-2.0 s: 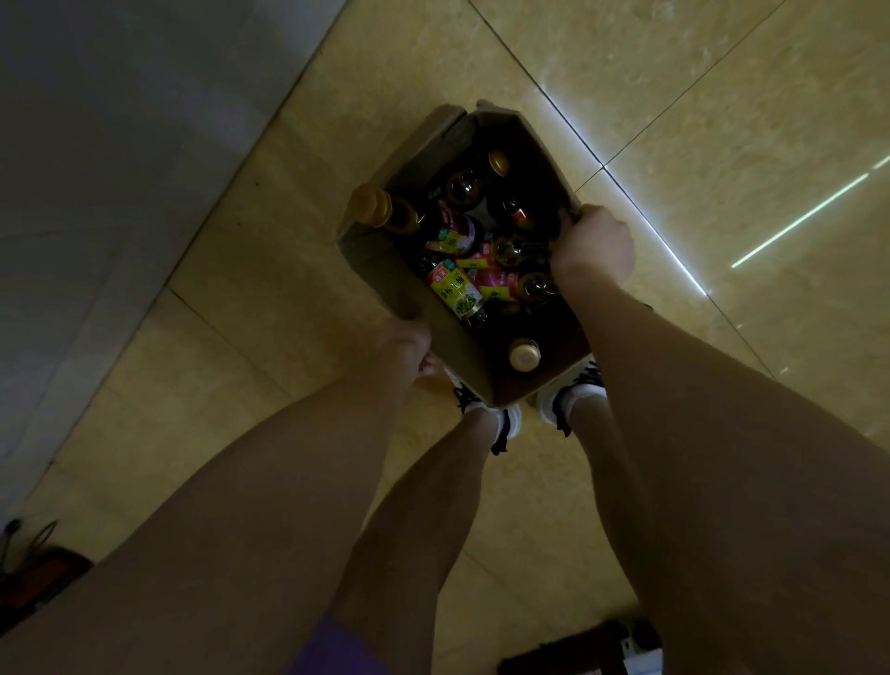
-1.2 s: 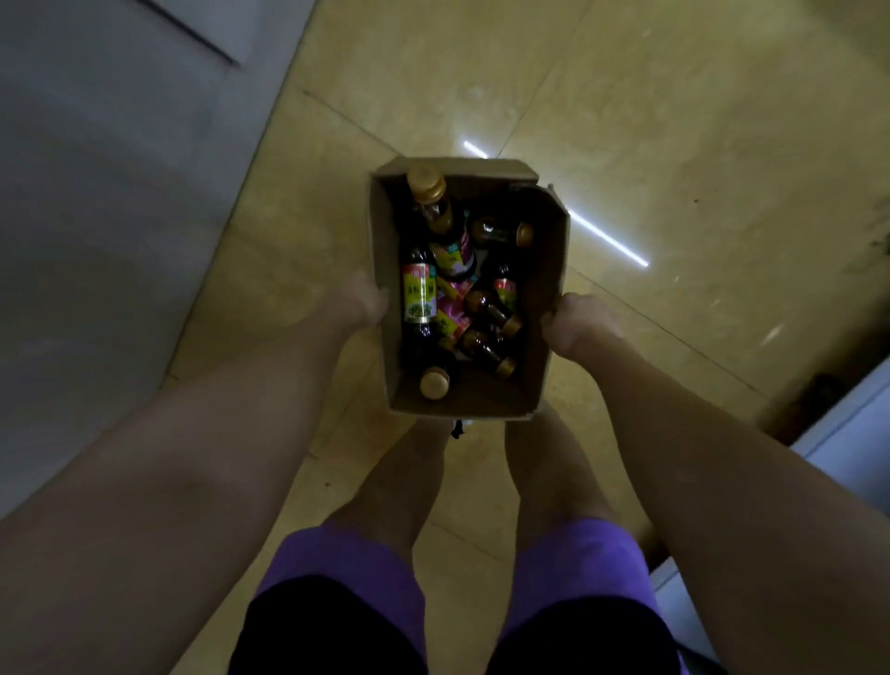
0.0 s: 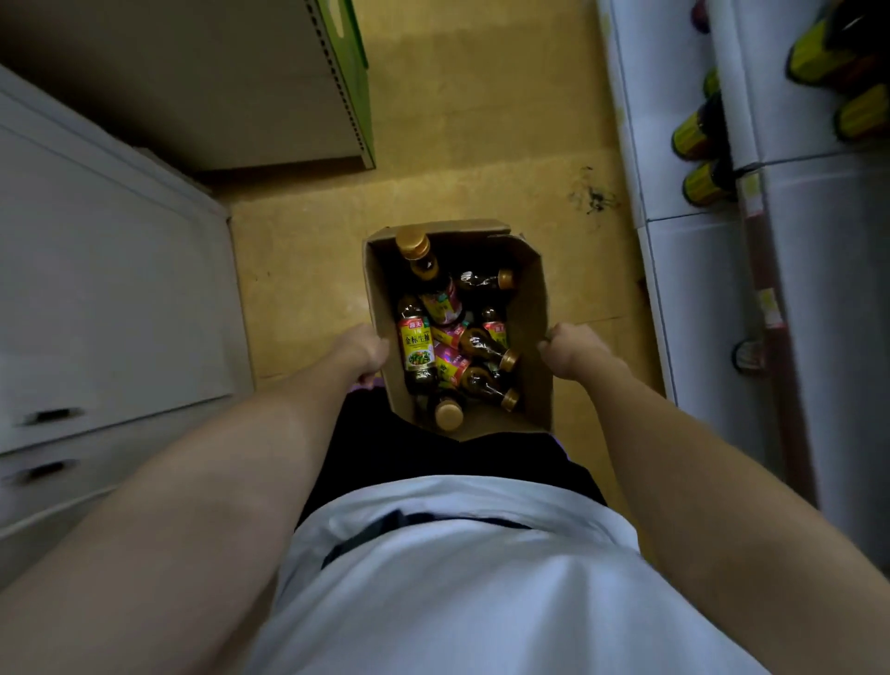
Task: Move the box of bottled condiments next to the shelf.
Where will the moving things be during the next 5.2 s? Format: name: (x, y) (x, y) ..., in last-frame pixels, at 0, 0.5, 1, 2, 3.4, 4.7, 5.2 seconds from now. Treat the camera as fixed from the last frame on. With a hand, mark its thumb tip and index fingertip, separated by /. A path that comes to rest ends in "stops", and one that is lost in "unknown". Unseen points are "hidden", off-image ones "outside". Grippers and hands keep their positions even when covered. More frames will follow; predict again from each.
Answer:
small open cardboard box of condiment bottles: (458, 331) (452, 255) (500, 162) outside outside outside outside
left hand: (381, 339)/(372, 372) (370, 247)/(360, 266) (422, 151)/(408, 171) outside outside outside unknown
right hand: (543, 340)/(550, 338) (539, 283)/(550, 294) (584, 183)/(590, 195) (613, 4)/(617, 27) outside outside outside

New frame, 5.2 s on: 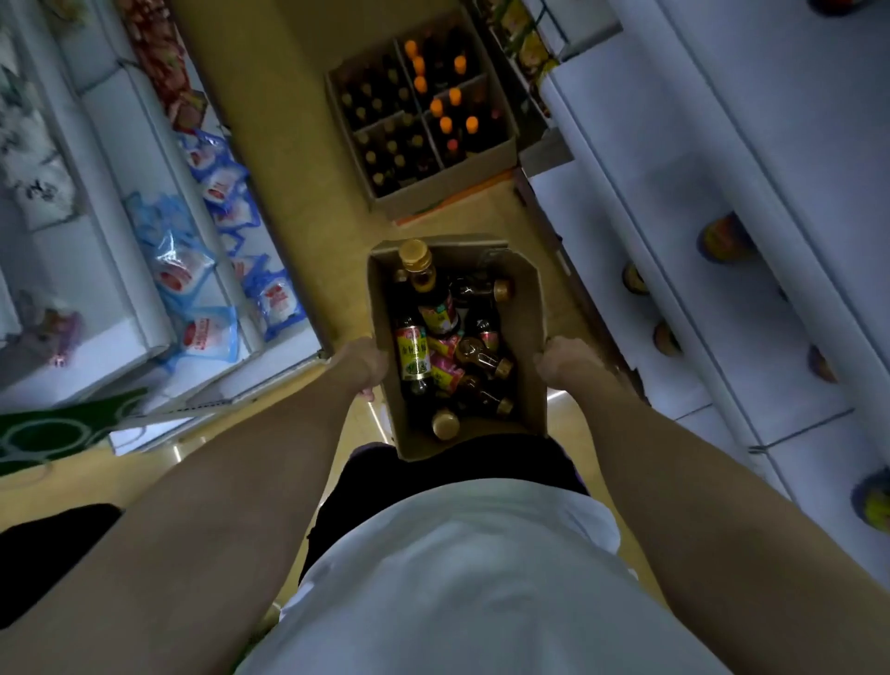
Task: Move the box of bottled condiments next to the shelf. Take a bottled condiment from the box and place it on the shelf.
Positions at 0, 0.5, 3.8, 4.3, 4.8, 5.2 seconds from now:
small open cardboard box of condiment bottles: (458, 348) (440, 306) (487, 278) stops
right hand: (539, 355)/(548, 358) (507, 338)/(511, 344) (490, 307)/(490, 309) (470, 257)/(470, 262) (425, 190)/(427, 199) (400, 162)/(405, 158)

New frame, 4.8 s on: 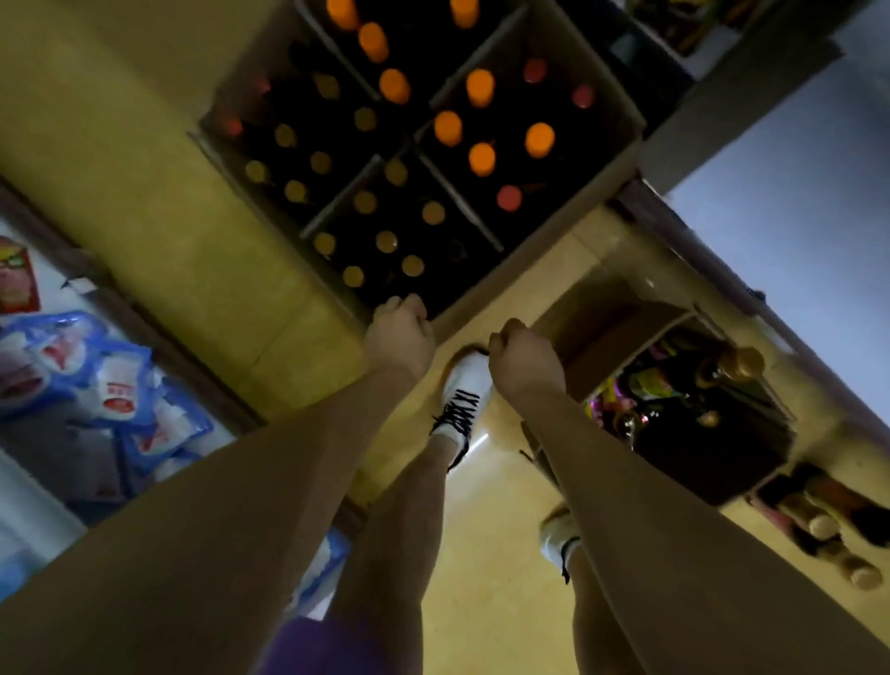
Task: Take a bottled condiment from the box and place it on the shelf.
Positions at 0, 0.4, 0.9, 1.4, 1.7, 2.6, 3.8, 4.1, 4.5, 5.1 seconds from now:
yellow-labelled cooking wine bottle: (414, 271) (414, 271) (403, 275) (399, 304) (362, 303) hidden hidden hidden hidden hidden
left hand: (415, 319)/(418, 317) (368, 292)/(369, 282) (387, 310)/(388, 295) (389, 330)/(387, 321) (380, 319)/(367, 278) unknown
right hand: (499, 334)/(504, 343) (419, 283)/(421, 262) (401, 279)/(402, 270) (391, 305)/(395, 302) (337, 263)/(355, 272) unknown

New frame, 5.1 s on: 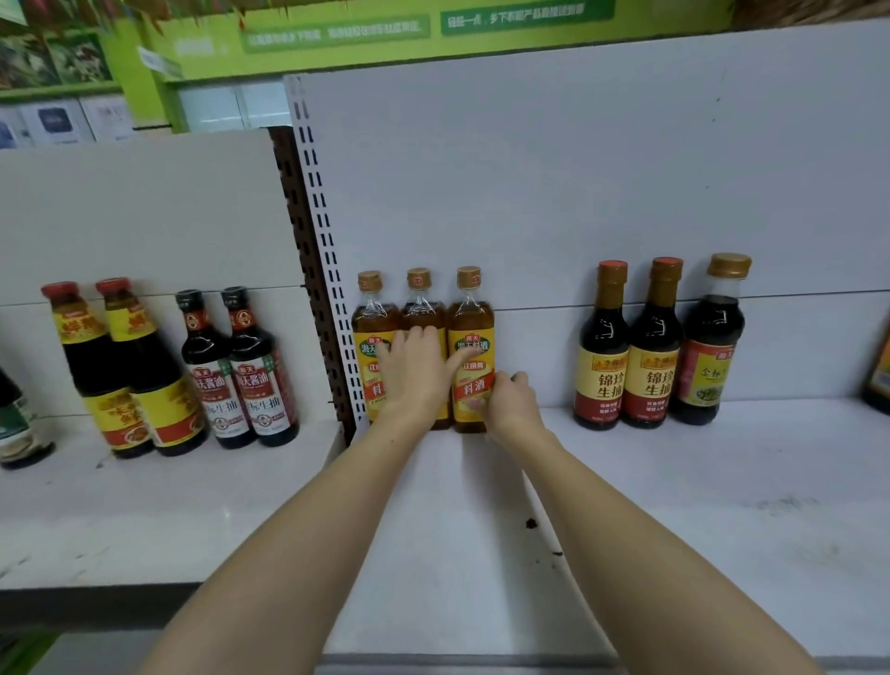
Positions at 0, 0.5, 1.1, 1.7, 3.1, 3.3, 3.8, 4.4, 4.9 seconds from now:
left hand: (479, 346)/(433, 349) (451, 375)/(437, 373) (361, 514)/(349, 527) outside outside outside outside outside outside
right hand: (479, 402)/(492, 384) (475, 392)/(483, 399) (426, 497)/(428, 505) outside outside outside outside outside outside

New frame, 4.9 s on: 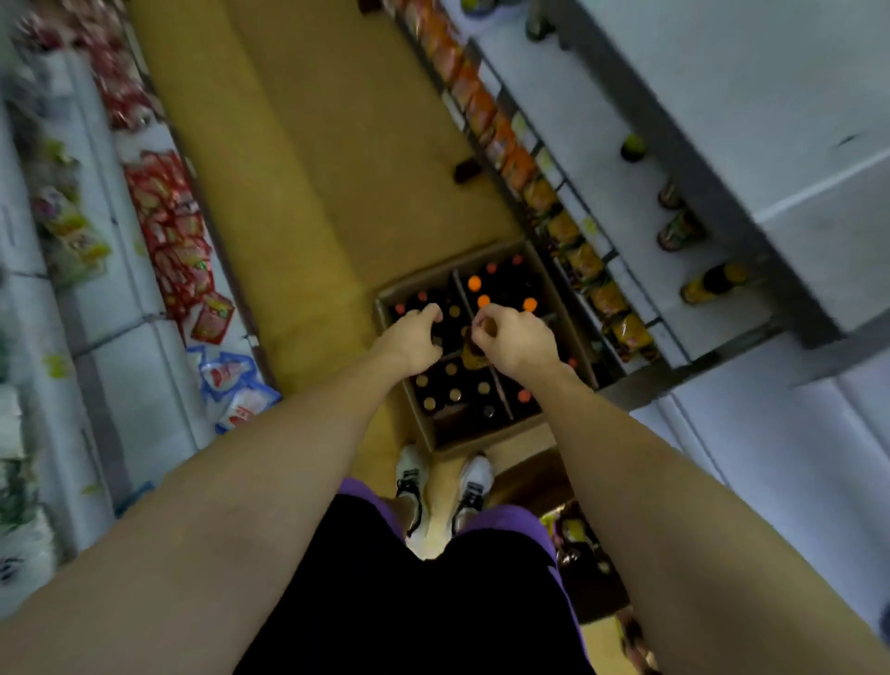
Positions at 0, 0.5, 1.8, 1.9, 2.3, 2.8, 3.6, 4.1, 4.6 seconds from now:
yellow-labelled cooking wine bottle: (476, 349) (563, 164) hidden hidden hidden hidden hidden hidden hidden
left hand: (439, 347)/(439, 319) (580, 237)/(583, 139) unknown
right hand: (476, 323)/(477, 325) (575, 16)/(643, 73) unknown

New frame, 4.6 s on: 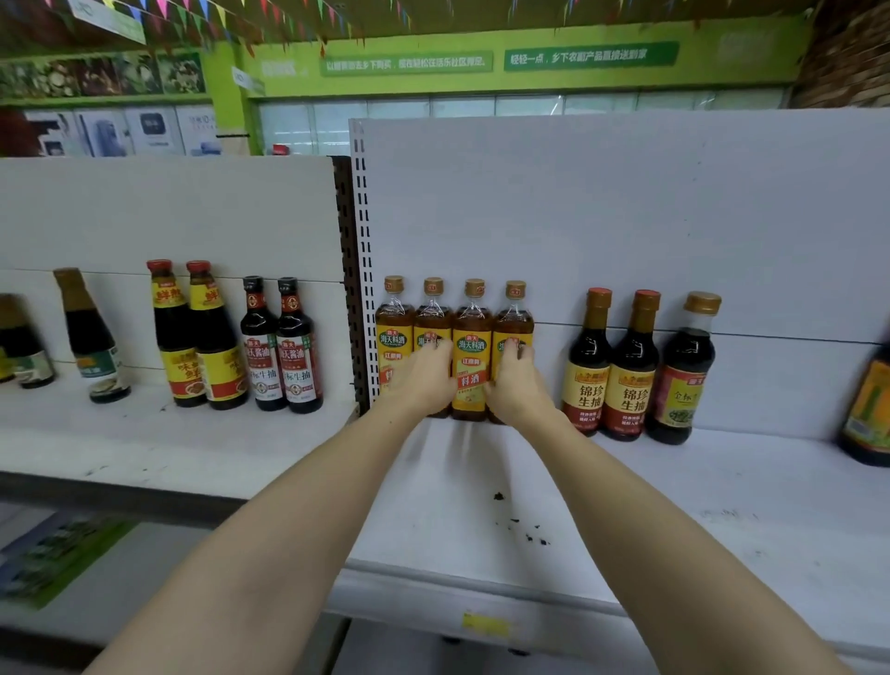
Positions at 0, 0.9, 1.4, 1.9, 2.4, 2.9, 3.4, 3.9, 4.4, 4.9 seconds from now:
left hand: (451, 374)/(449, 364) (395, 492)/(387, 481) (409, 492)/(417, 474) (448, 394)/(455, 370) (446, 378)/(450, 355) (248, 454)/(253, 462) outside outside outside outside
right hand: (489, 377)/(504, 351) (445, 479)/(450, 475) (489, 486)/(493, 488) (489, 400)/(487, 373) (482, 375)/(477, 347) (325, 450)/(320, 446) outside outside outside outside

